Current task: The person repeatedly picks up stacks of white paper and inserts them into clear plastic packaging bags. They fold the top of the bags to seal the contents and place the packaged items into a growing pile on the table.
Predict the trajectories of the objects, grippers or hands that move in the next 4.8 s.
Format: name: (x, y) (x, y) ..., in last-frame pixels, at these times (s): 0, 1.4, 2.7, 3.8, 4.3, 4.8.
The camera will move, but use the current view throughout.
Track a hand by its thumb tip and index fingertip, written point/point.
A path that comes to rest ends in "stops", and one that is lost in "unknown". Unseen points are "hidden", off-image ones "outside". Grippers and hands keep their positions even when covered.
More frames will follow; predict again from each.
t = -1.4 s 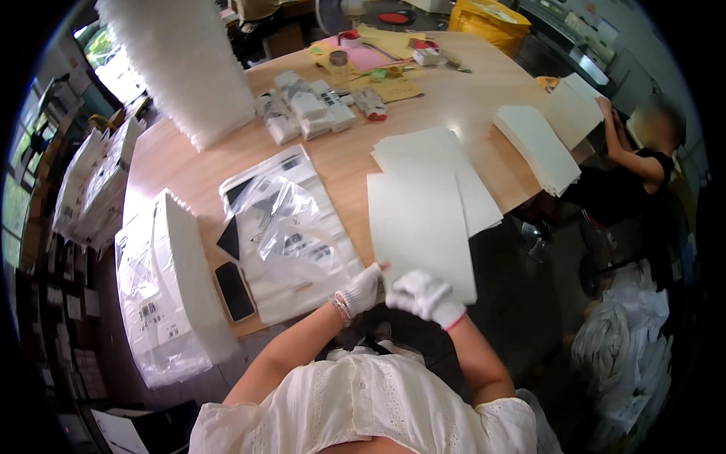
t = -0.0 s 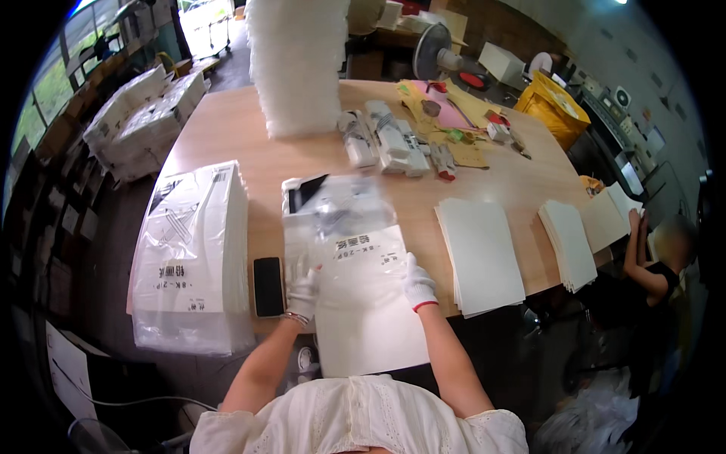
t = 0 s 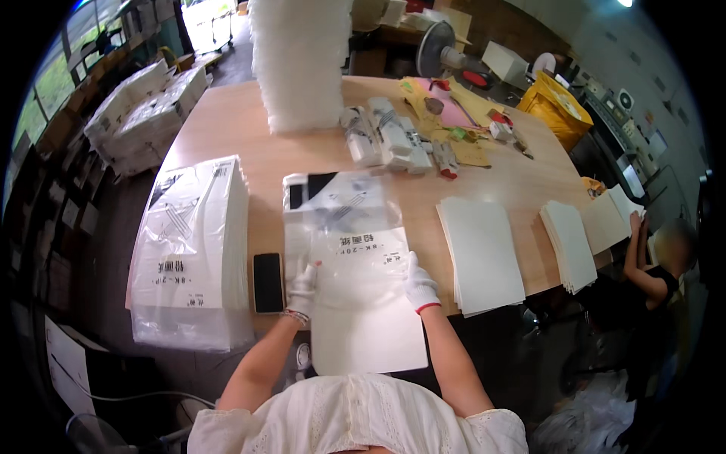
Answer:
stack of white paper: (365, 301) (183, 220) (186, 235) stops
clear printed plastic bag: (356, 233) (182, 230) (184, 244) stops
stack of white paper: (482, 253) (482, 253) (482, 253) (491, 249) (443, 305) (381, 313)
left hand: (310, 270)/(311, 256) (130, 313)/(132, 311) (312, 243)/(317, 250) (425, 328)/(430, 323) (404, 356)/(408, 327) (367, 270)/(373, 256)
right hand: (404, 273)/(414, 255) (247, 311)/(242, 312) (365, 299)/(375, 291) (478, 298)/(477, 295) (449, 331)/(435, 322) (400, 348)/(403, 336)

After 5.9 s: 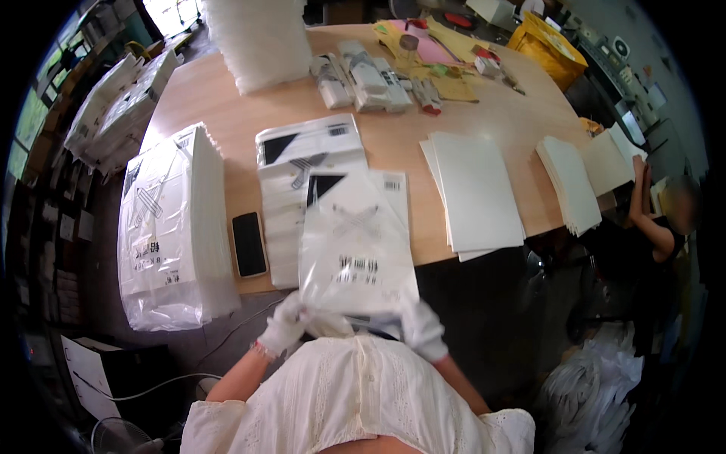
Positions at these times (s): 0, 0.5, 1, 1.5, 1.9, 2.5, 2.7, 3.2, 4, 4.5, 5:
stack of white paper: (357, 244) (308, 223) (157, 211) stops
clear printed plastic bag: (357, 250) (312, 229) (160, 221) stops
stack of white paper: (478, 191) (478, 191) (478, 191) (478, 191) (478, 191) (478, 191) (478, 191) (478, 191) (430, 257) (386, 237) (356, 243)
clear printed plastic bag: (301, 176) (301, 176) (301, 176) (319, 198) (321, 200) (319, 196) (319, 191) (327, 193) (327, 193) (312, 194) (337, 177)
left hand: (304, 316)/(306, 307) (258, 309)/(263, 307) (148, 318)/(144, 313) (323, 241)/(319, 231) (330, 286)/(325, 274) (308, 219)/(309, 224) (300, 196)/(304, 194) (312, 183)/(306, 156) (398, 280)/(400, 262) (305, 189)/(297, 169) (352, 252)/(356, 244)
right hand: (402, 318)/(404, 296) (361, 272)/(356, 262) (217, 303)/(220, 296) (392, 293)/(389, 285) (386, 301)/(382, 291) (338, 245)/(339, 242) (348, 248)/(352, 236) (407, 249)/(410, 237) (466, 278)/(454, 275) (404, 300)/(409, 286) (398, 219)/(407, 205)

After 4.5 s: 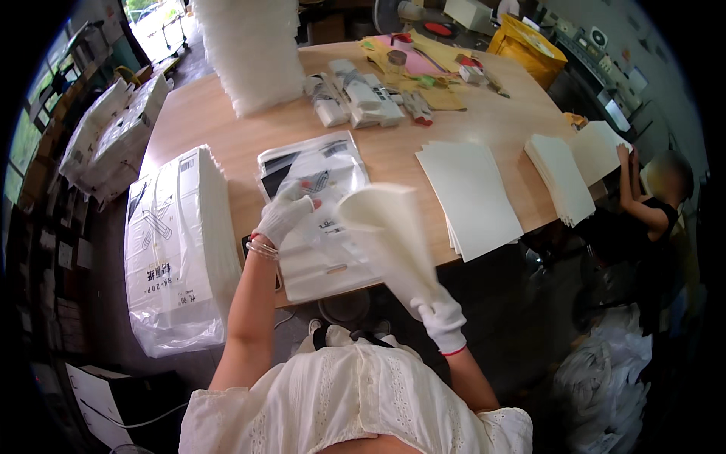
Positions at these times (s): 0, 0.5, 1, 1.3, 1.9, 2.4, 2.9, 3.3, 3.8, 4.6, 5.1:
stack of white paper: (394, 246) (362, 256) (369, 265) (376, 263) (311, 229) (164, 236) stops
clear printed plastic bag: (321, 210) (340, 194) (365, 215) (376, 267) (312, 239) (166, 246) stops
stack of white paper: (472, 197) (472, 197) (472, 197) (472, 197) (472, 197) (472, 197) (472, 197) (472, 197) (472, 197) (449, 237) (439, 249)
clear printed plastic bag: hidden hidden (305, 194) (305, 194) (305, 194) (305, 194) (323, 217) (323, 213) (327, 203) (333, 218) (333, 218)
left hand: (316, 206)/(306, 187) (362, 263)/(366, 256) (317, 275)/(313, 260) (331, 336)/(335, 328) (278, 324)/(281, 324) (162, 341)/(160, 336) (335, 267)/(333, 262) (321, 240)/(321, 242) (334, 201)/(342, 179) (417, 261)/(425, 264) (403, 303)/(401, 263)
right hand: (417, 303)/(420, 290) (402, 230)/(410, 215) (415, 266)/(427, 239) (405, 325)/(408, 301) (363, 280)/(356, 271) (245, 325)/(244, 326) (402, 307)/(397, 299) (341, 256)/(343, 246) (339, 234)/(341, 227) (436, 287)/(438, 280) (424, 283)/(427, 277)

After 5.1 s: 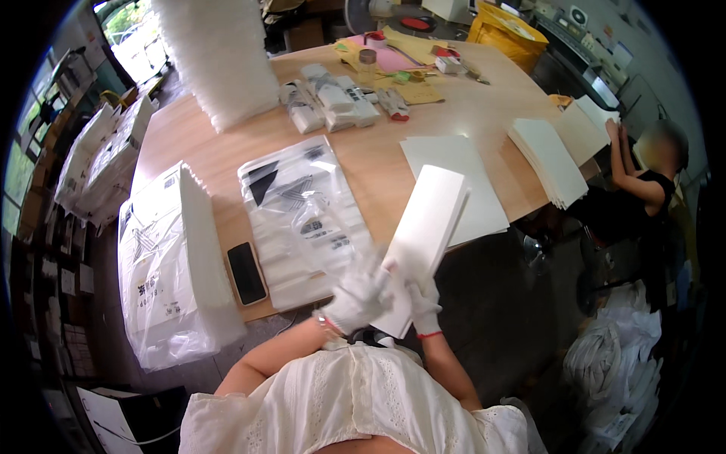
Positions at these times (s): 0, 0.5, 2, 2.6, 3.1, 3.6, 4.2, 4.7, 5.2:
stack of white paper: (422, 244) (361, 253) (291, 234) (152, 250) stops
clear printed plastic bag: (312, 225) (337, 209) (294, 243) (152, 258) stops
stack of white paper: (467, 182) (467, 182) (467, 182) (467, 182) (467, 182) (467, 182) (456, 187) (438, 228) (422, 251)
clear printed plastic bag: hidden (278, 227) (278, 227) (278, 227) (306, 219) (298, 213) (317, 213) stops
left hand: (386, 302)/(380, 262) (370, 267)/(370, 242) (265, 321)/(262, 328) (245, 345)/(245, 341) (317, 264)/(314, 265) (293, 219)/(297, 214) (294, 218)/(287, 197) (404, 263)/(408, 262) (392, 289)/(388, 254)
right hand: (409, 280)/(412, 274) (383, 260)/(395, 247) (347, 280)/(342, 270) (304, 324)/(300, 319) (371, 303)/(366, 298) (329, 265)/(334, 254) (439, 246)/(455, 222) (420, 275)/(420, 273) (411, 275)/(410, 274)

